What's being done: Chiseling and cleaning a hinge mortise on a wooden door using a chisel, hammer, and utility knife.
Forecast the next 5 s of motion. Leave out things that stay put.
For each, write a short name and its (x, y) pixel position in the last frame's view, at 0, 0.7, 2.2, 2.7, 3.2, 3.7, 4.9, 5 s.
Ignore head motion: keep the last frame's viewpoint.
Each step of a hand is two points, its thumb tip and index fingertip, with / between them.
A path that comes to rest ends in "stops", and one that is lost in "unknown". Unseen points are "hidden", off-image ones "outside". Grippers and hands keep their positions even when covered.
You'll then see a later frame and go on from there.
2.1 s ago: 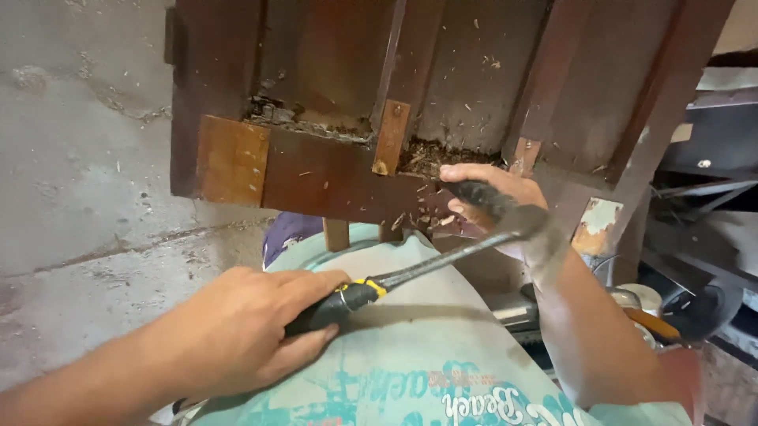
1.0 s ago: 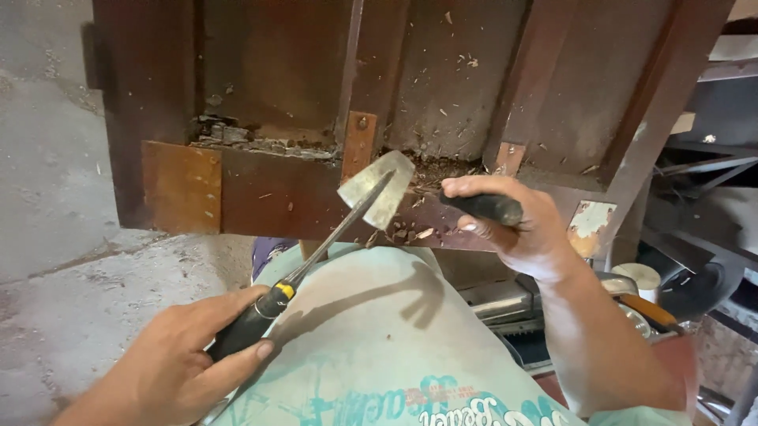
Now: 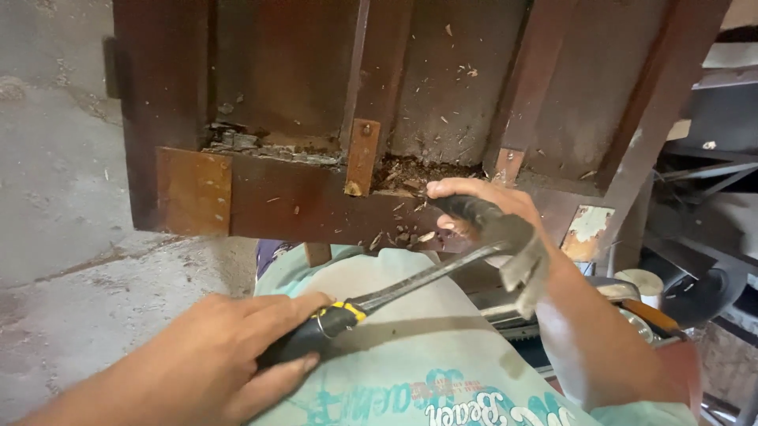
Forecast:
claw hammer with black and yellow handle: (373, 302) (348, 283) (378, 299) (330, 276) (364, 293) (401, 296) (382, 295) (402, 286)
black-handled chisel: (454, 206) (491, 189) (464, 225) (492, 214) (474, 206) (476, 220) (482, 209) (483, 207)
left hand: (311, 364)/(334, 307) (293, 346)/(320, 294) (312, 347)/(342, 291) (279, 338)/(306, 290) (310, 350)/(339, 305) (334, 344)/(359, 285) (324, 343)/(355, 320) (332, 336)/(358, 283)
right hand: (441, 224)/(436, 192) (515, 225)/(494, 176) (439, 239)/(441, 209) (487, 228)/(483, 200) (466, 228)/(464, 195) (454, 231)/(455, 202) (474, 219)/(463, 196) (468, 229)/(464, 195)

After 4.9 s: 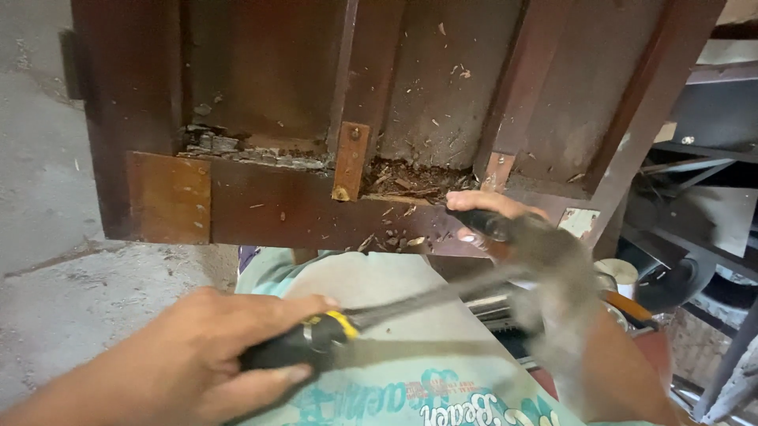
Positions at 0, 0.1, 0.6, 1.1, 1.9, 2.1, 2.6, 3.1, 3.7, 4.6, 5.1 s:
claw hammer with black and yellow handle: (370, 317) (391, 305) (359, 282) (333, 270) (383, 303) (347, 283) (283, 263) (309, 277) (354, 307) (253, 231) (186, 165)
black-handled chisel: (471, 218) (472, 217) (484, 211) (492, 215) (470, 272) (466, 258) (454, 215) (474, 213) (445, 220) (470, 223) (536, 237)
left hand: (310, 370)/(342, 342) (319, 359)/(345, 302) (300, 337)/(328, 277) (289, 333)/(314, 286) (314, 344)/(349, 293) (285, 333)/(316, 281) (232, 330)/(252, 274) (256, 342)/(280, 275) (283, 360)/(316, 299) (219, 298)/(229, 241) (165, 211)/(149, 176)
right hand: (463, 228)/(452, 203) (457, 238)/(454, 205) (556, 246)/(535, 224) (483, 234)/(483, 199) (452, 271)/(446, 252) (513, 269)/(501, 215) (448, 234)/(449, 207) (440, 227)/(432, 209) (426, 229)/(423, 204) (465, 242)/(471, 212) (540, 237)/(533, 210)

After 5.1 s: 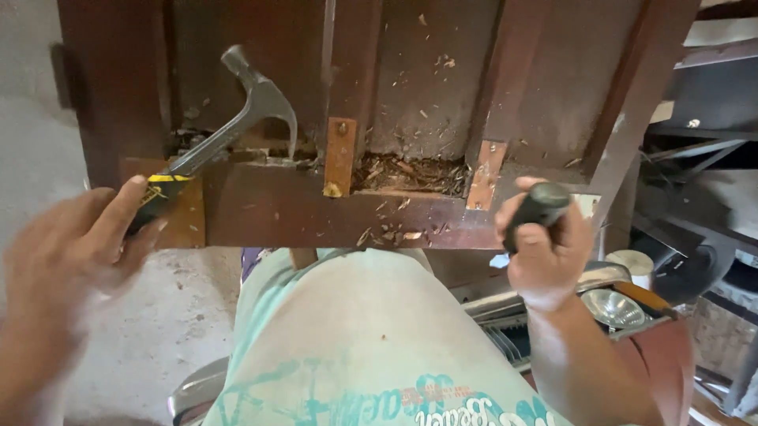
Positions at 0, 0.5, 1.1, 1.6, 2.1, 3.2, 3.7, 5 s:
black-handled chisel: (525, 222) (503, 209) (509, 206) (509, 202) (509, 208) (252, 257) (261, 240) (279, 240)
left hand: (156, 218)/(138, 184) (368, 201)/(388, 199) (410, 176)/(408, 185) (423, 164)/(418, 176) (300, 267)/(271, 280) (227, 282)/(235, 252) (236, 262)/(242, 236) (256, 264)/(258, 239)
right hand: (530, 222)/(519, 195) (486, 199)/(488, 193) (491, 205)/(490, 196) (493, 208)/(490, 200) (498, 199)/(489, 193) (430, 190)/(419, 182) (428, 181)/(431, 186) (424, 168)/(416, 175)

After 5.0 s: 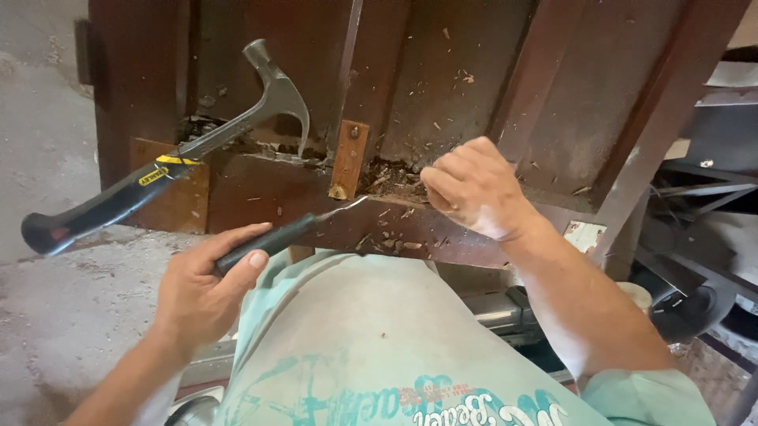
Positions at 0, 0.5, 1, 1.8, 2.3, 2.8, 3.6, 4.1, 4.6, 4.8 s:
black-handled chisel: (284, 234) (287, 250) (295, 242) (443, 204) (431, 195) (425, 208) (432, 212) (386, 204) (376, 205) (384, 213)
left hand: (258, 256)/(263, 231) (260, 274)/(265, 245) (279, 272)/(283, 234) (437, 221)/(452, 199) (439, 210)/(450, 190) (427, 223)/(446, 202) (434, 228)/(465, 210) (393, 222)/(417, 202) (376, 216)/(401, 207) (388, 223)/(415, 213)
right hand: (437, 179)/(428, 185) (493, 242)/(482, 219) (513, 192)/(527, 169) (513, 174)/(530, 160) stops

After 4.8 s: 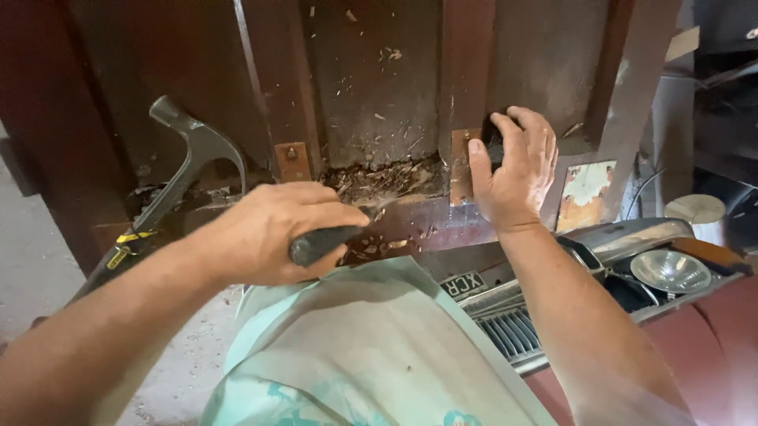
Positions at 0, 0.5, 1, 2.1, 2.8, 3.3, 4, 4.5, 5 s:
black-handled chisel: (332, 238) (312, 184) (375, 177) (376, 189) (411, 252) (361, 183) (410, 234) (325, 250) (341, 263)
left hand: (339, 247)/(365, 228) (340, 194)/(343, 164) (392, 193)/(403, 172) (386, 212)/(398, 180) (424, 275)/(437, 260) (378, 208)/(380, 175) (404, 237)/(431, 210) (319, 257)/(346, 218) (339, 257)/(369, 243)

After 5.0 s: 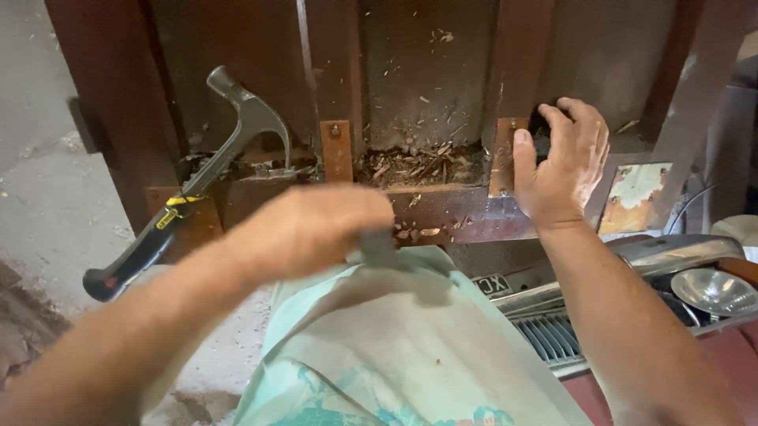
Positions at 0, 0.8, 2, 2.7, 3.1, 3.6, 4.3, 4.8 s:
black-handled chisel: (377, 240) (345, 245) (306, 289) (297, 297) (304, 299) (306, 294) (283, 292) (304, 192)
left hand: (374, 235)/(407, 222) (370, 255)/(365, 228) (325, 296)/(315, 265) (317, 303)/(307, 270) (327, 309)/(312, 278) (326, 304)/(321, 278) (310, 303)/(295, 272) (305, 208)/(303, 174)
right hand: (524, 131)/(542, 112) (523, 132)/(543, 113) (391, 177)/(365, 162) (415, 178)/(382, 188) (480, 196)/(394, 188) (431, 184)/(406, 182) (459, 58)/(457, 0) (463, 173)/(452, 163)

